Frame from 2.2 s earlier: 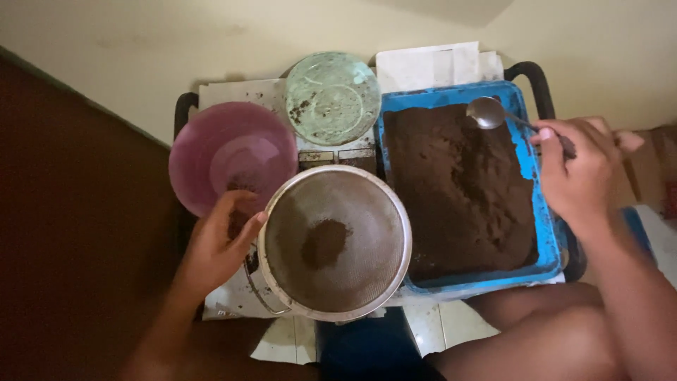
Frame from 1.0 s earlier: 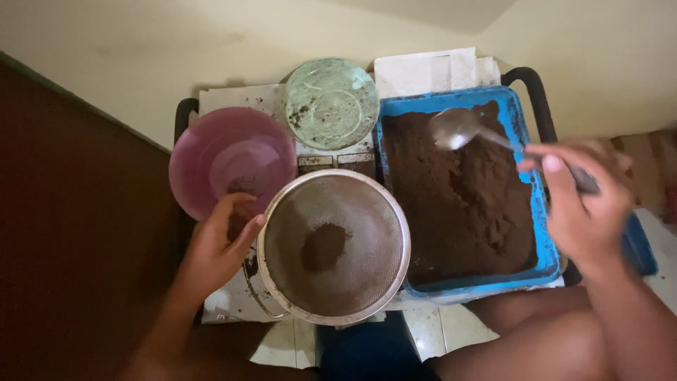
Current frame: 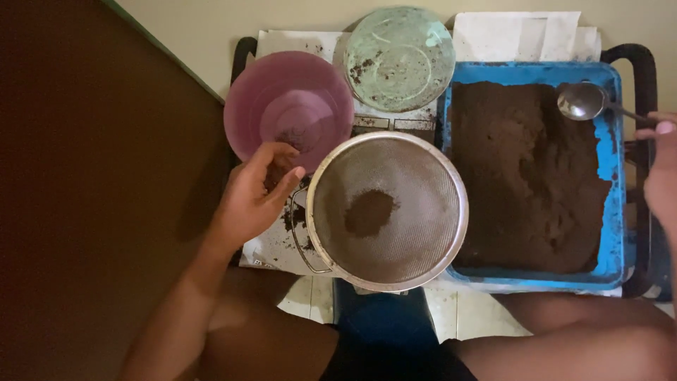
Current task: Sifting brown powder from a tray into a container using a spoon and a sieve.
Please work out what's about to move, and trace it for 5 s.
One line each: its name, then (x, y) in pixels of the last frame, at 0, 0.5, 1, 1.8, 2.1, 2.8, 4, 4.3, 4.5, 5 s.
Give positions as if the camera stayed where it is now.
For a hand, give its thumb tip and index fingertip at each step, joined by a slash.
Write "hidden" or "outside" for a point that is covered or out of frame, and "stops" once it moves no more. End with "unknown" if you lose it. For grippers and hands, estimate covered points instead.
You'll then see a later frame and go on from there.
metal spoon: (613, 107) (616, 106) (645, 94) (613, 114) (611, 112) (627, 102) (639, 107) (624, 108) (623, 110) (593, 129)
left hand: (301, 175)/(297, 157) (301, 180)/(298, 162) (305, 182)/(304, 163) (307, 181)/(305, 160) (318, 183)/(317, 167) (319, 187)/(320, 169) stops
right hand: (673, 123)/(653, 116) (668, 127)/(649, 120) (660, 121)/(659, 107) (628, 128)/(620, 122) (632, 129)/(620, 122) (664, 118)/(647, 111) (659, 124)/(652, 112) (648, 127)/(637, 118) (649, 124)/(635, 122) (661, 180)/(654, 159)

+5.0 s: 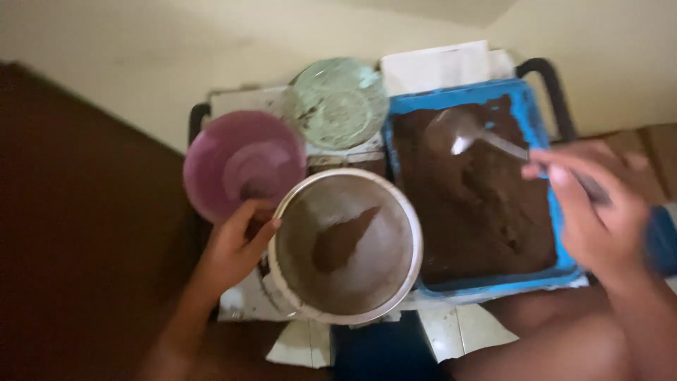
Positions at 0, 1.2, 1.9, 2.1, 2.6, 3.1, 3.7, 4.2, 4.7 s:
metal spoon: (494, 141) (530, 109) (537, 118) (514, 132) (519, 122) (519, 120) (524, 121) stops
left hand: (275, 228)/(277, 210) (276, 230)/(275, 211) (276, 227)/(279, 211) (275, 227)/(278, 209) (280, 226)/(281, 208) (285, 227)/(282, 206) (280, 225)/(281, 212) (281, 223)/(281, 208) (288, 222)/(286, 204)
right hand: (554, 175)/(544, 159) (544, 124)/(539, 113) (571, 127)/(559, 117) (565, 159)/(554, 149) (566, 146)/(553, 136) (545, 128)/(536, 121) (558, 127)/(546, 120) (568, 131)/(555, 123) (567, 131)/(555, 123)

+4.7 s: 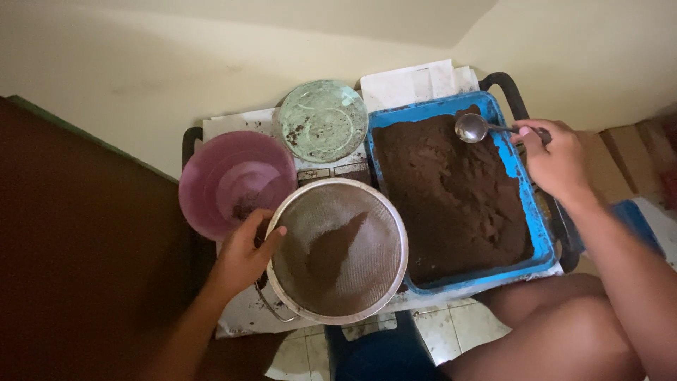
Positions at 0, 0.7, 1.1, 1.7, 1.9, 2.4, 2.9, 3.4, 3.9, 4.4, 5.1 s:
metal spoon: (494, 128) (498, 117) (502, 113) (492, 125) (494, 123) (471, 127) (497, 110) (482, 119) (490, 117) (445, 151) (477, 118)
right hand: (528, 132)/(517, 126) (533, 126)/(524, 118) (531, 127)/(520, 116) (519, 127)/(508, 127) (533, 130)/(521, 122) (520, 150)/(507, 139) (521, 118)/(511, 111) (500, 127)/(491, 123) (519, 121)/(508, 119) (489, 175)/(473, 167) (496, 130)/(487, 123)

